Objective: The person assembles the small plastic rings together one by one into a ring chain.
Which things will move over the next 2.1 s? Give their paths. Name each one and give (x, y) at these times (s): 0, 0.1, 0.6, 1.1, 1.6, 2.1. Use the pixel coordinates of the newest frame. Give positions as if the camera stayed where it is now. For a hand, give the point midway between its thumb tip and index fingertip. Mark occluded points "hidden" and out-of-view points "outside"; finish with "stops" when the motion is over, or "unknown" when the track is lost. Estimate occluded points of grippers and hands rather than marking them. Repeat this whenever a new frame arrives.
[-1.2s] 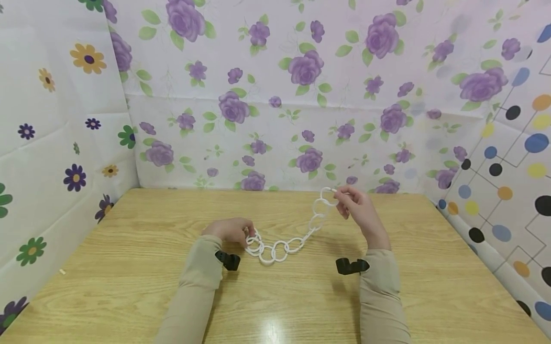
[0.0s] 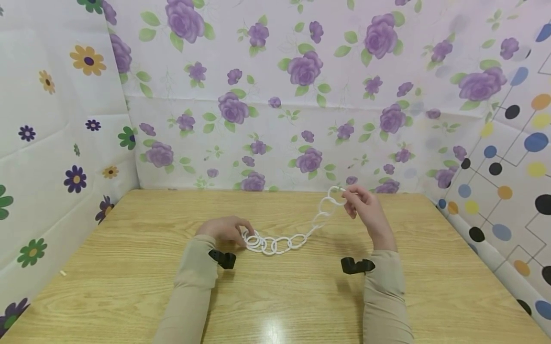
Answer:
white plastic ring chain: (295, 243) (296, 243) (295, 243) (298, 242) (296, 235) (290, 229)
left hand: (248, 239) (249, 238) (243, 233) (245, 233) (224, 227) (212, 226)
right hand: (338, 193) (338, 193) (340, 194) (345, 194) (360, 198) (364, 214)

